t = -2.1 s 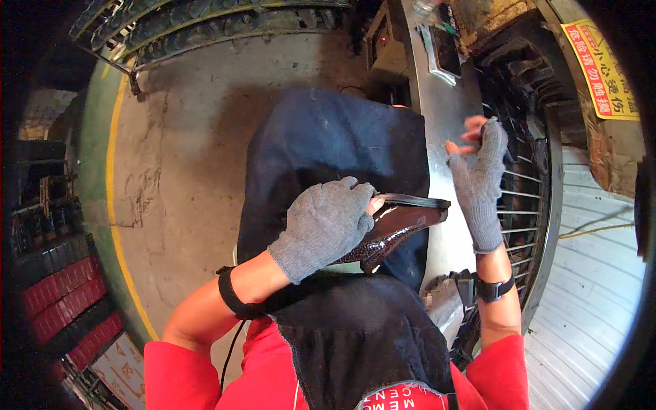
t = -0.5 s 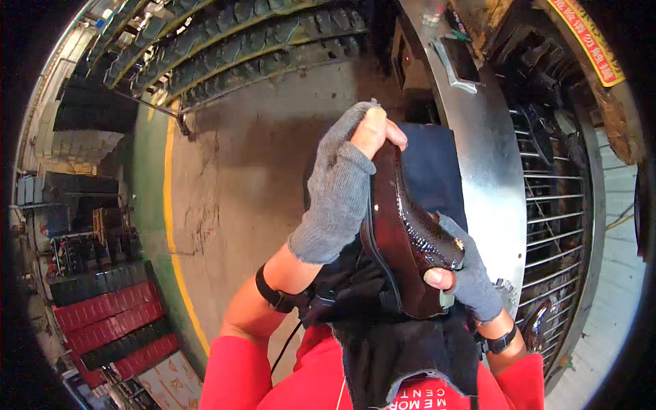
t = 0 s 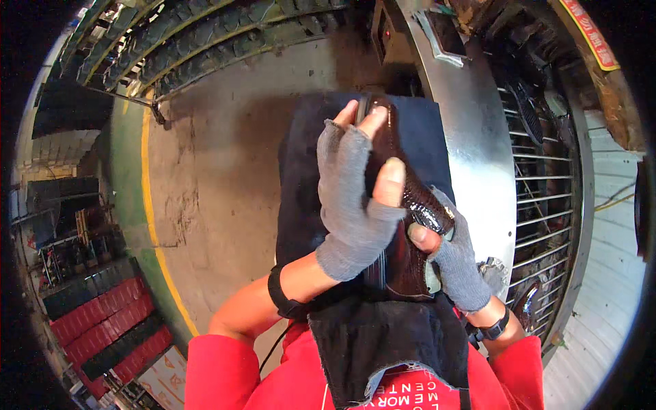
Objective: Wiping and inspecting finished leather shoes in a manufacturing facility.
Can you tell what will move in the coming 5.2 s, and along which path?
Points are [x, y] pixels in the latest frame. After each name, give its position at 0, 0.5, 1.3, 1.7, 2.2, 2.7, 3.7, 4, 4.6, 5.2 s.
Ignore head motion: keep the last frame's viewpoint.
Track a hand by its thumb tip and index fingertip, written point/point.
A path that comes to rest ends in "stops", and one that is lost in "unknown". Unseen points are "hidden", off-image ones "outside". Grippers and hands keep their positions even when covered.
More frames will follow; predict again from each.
glossy brown leather shoe with black sole: [404, 210] [384, 152] [553, 249] [540, 288] stops
black rubber sole: [526, 113] [526, 113] [526, 113] [526, 113] [474, 161] [393, 169] [402, 185] [399, 185] [382, 207] [354, 167]
glossy brown shoe upper on green last: hidden hidden hidden hidden hidden hidden [544, 172] [512, 190] [443, 186] [398, 195]
left hand: [399, 163]/[380, 110] [362, 172]/[366, 159] [392, 178]/[400, 172] [384, 170]/[392, 167] [451, 196]/[457, 171] [382, 187]/[385, 187] [397, 188]/[400, 184] [394, 159]/[385, 127] [412, 141]/[398, 118] [350, 75]/[403, 81]
right hand: [413, 229]/[414, 194] [397, 158]/[401, 149] [540, 255]/[548, 248] [508, 139]/[515, 137] [531, 111]/[511, 138] [538, 118]/[548, 93] [539, 180]/[545, 176] [513, 206]/[516, 178] [473, 190]/[438, 184] [435, 182]/[394, 183]

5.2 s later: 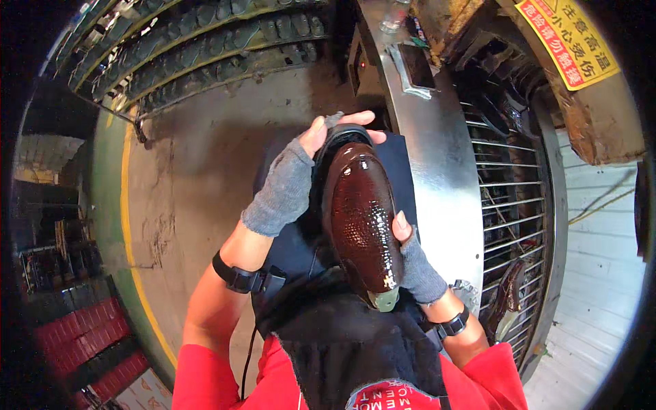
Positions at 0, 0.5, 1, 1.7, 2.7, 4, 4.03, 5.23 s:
black rubber sole: [322, 195] [335, 160] [337, 192] [367, 213] [356, 283] [363, 221] [361, 221] [347, 155]
glossy brown shoe upper on green last: [363, 220] [363, 222] [343, 245] [417, 222] [387, 291] [327, 229] [325, 229] [343, 241]
left hand: [316, 112]/[367, 115] [352, 183]/[374, 130] [335, 268]/[321, 159] [392, 213]/[388, 169] [362, 223]/[367, 250] [278, 165]/[333, 172] [274, 167]/[333, 176] [307, 228]/[298, 184]
right hand: [397, 207]/[360, 209] [400, 218]/[361, 214] [374, 255]/[347, 250] [406, 254]/[409, 191] [360, 333]/[385, 258] [373, 287]/[365, 275] [400, 243]/[393, 252] [344, 246]/[370, 159]

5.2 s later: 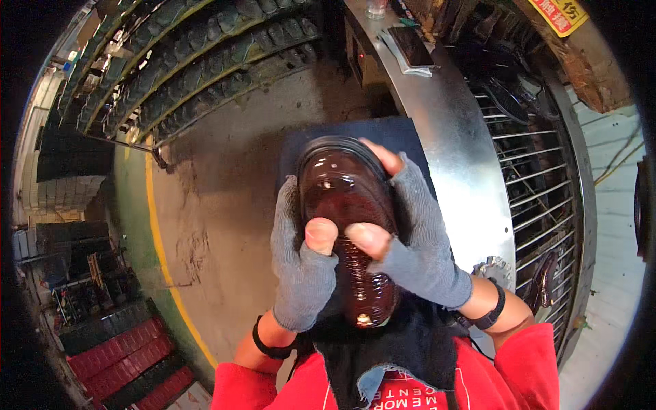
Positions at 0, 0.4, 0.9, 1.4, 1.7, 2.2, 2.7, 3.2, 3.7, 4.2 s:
black rubber sole: [343, 146] [341, 234] [350, 200] [340, 149] [328, 152] [340, 130] [436, 142] hidden hidden hidden
glossy brown shoe upper on green last: [351, 228] [363, 234] [366, 181] [363, 144] [352, 144] [310, 145] [466, 139] [530, 229] [548, 268] [548, 268]
black rubber sole: [504, 100] [504, 100] [504, 100] [504, 100] [504, 100] [504, 100] [504, 100] [504, 100] [483, 109] [394, 164]
left hand: [316, 220]/[308, 182] [344, 107]/[374, 124] [346, 140]/[328, 107] [340, 175]/[341, 167] [345, 169]/[332, 150] [308, 191]/[343, 152] [410, 189]/[420, 157] [377, 206]/[383, 197] [369, 203]/[377, 197] [391, 178]/[394, 177]
right hand: [353, 232]/[367, 145] [394, 178]/[359, 188] [395, 194]/[377, 188] [382, 159]/[372, 151] [380, 170]/[378, 150] [388, 150]/[370, 130] [479, 151]/[455, 144] [531, 226]/[548, 208] [489, 118]/[496, 135] [451, 121]/[448, 105]

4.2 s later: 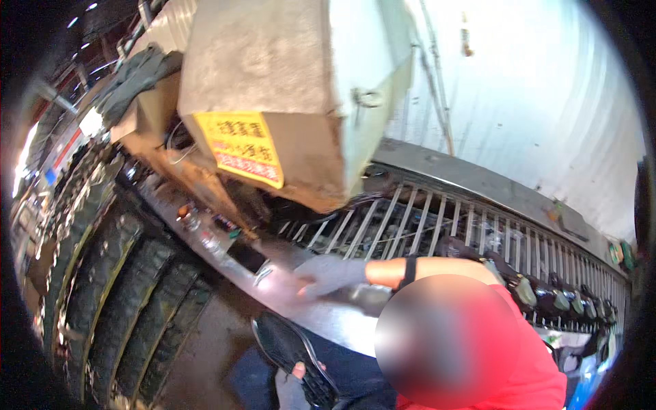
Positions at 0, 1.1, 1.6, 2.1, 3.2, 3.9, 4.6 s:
black rubber sole: [294, 359] [304, 375] [300, 390] [307, 404] [261, 397] [243, 409] [289, 397]
glossy brown shoe upper on green last: [371, 190] [375, 233] [338, 337] [277, 409] [280, 408] outside [286, 407]
left hand: [302, 365]/[306, 360] [315, 380]/[319, 370] [279, 371]/[265, 350] [269, 360]/[256, 343] [228, 385]/[246, 348] outside/[219, 407] [293, 389]/[279, 364]
right hand: [302, 298]/[297, 282] [390, 243]/[398, 221] [375, 329]/[368, 315] [320, 378]/[317, 387] [311, 370]/[306, 380] [317, 403]/[308, 400] [337, 400]/[305, 368]

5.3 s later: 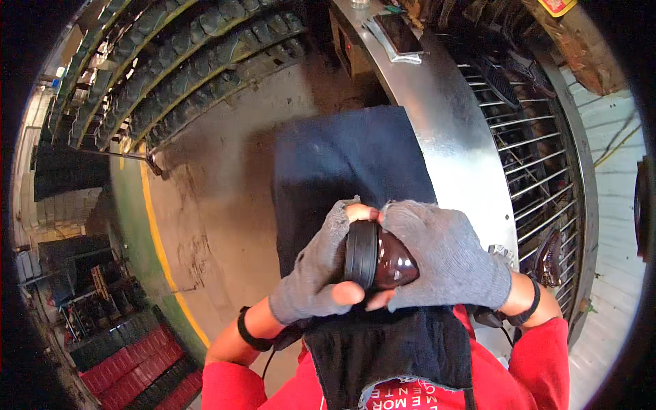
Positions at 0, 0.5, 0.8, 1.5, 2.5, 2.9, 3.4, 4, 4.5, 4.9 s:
black rubber sole: [360, 256] [366, 289] [369, 294] [401, 186] [353, 150] [323, 173] [365, 239] [335, 155] [363, 142] [527, 228]
glossy brown shoe upper on green last: [395, 261] [398, 293] [396, 298] [352, 177] [351, 223] [362, 200] [386, 220] [359, 155] [388, 142] [542, 228]
left hand: [369, 277]/[364, 209] [356, 222]/[373, 255] [370, 232]/[392, 228] [313, 142]/[353, 140] [294, 208]/[341, 167] [307, 204]/[306, 134] [327, 132]/[351, 117] [347, 177]/[346, 156] [350, 170]/[349, 156] [370, 187]/[377, 181]
right hand: [379, 300]/[384, 222] [386, 333]/[401, 259] [392, 335]/[402, 263] [330, 359]/[333, 295] [359, 232]/[364, 140] [392, 185]/[361, 166] [415, 227]/[384, 216] [371, 166]/[362, 155] [407, 145]/[381, 144] [538, 233]/[548, 225]

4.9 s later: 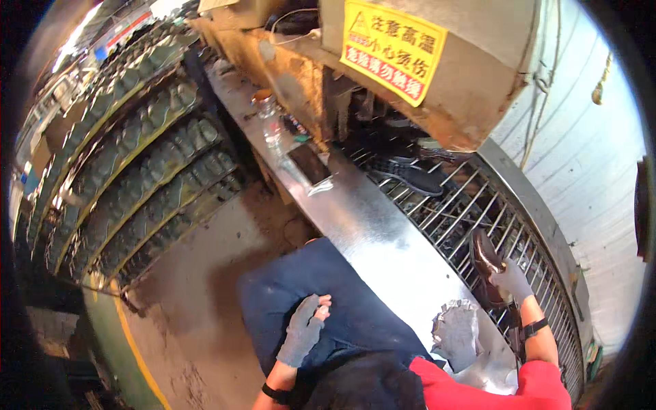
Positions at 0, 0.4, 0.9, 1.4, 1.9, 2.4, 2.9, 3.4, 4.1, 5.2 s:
glossy brown shoe upper on green last: [489, 266] [502, 277] stops
black rubber sole: [407, 176] [407, 176] [422, 234] [322, 299] [316, 302] [332, 306] [325, 335] [329, 331] [278, 317] [267, 323]
glossy brown shoe upper on green last: hidden hidden hidden hidden [437, 203] [455, 211] [346, 300] [348, 301] [322, 322] [291, 353]
left hand: [323, 308]/[329, 300] [317, 298]/[323, 294] [358, 294]/[359, 281] [326, 312]/[332, 319] [323, 314]/[329, 316] [328, 319]/[335, 315] [305, 275]/[297, 250] [310, 265]/[304, 247] [246, 278]/[281, 253] [278, 382]/[229, 325]
right hand: [489, 272]/[497, 258] [410, 211]/[416, 197] [407, 191]/[411, 217] [410, 172]/[413, 150] [447, 206]/[441, 198] [453, 212]/[461, 204] [385, 316]/[373, 280] [369, 291]/[349, 300] [343, 306]/[325, 315] [349, 332]/[332, 335]

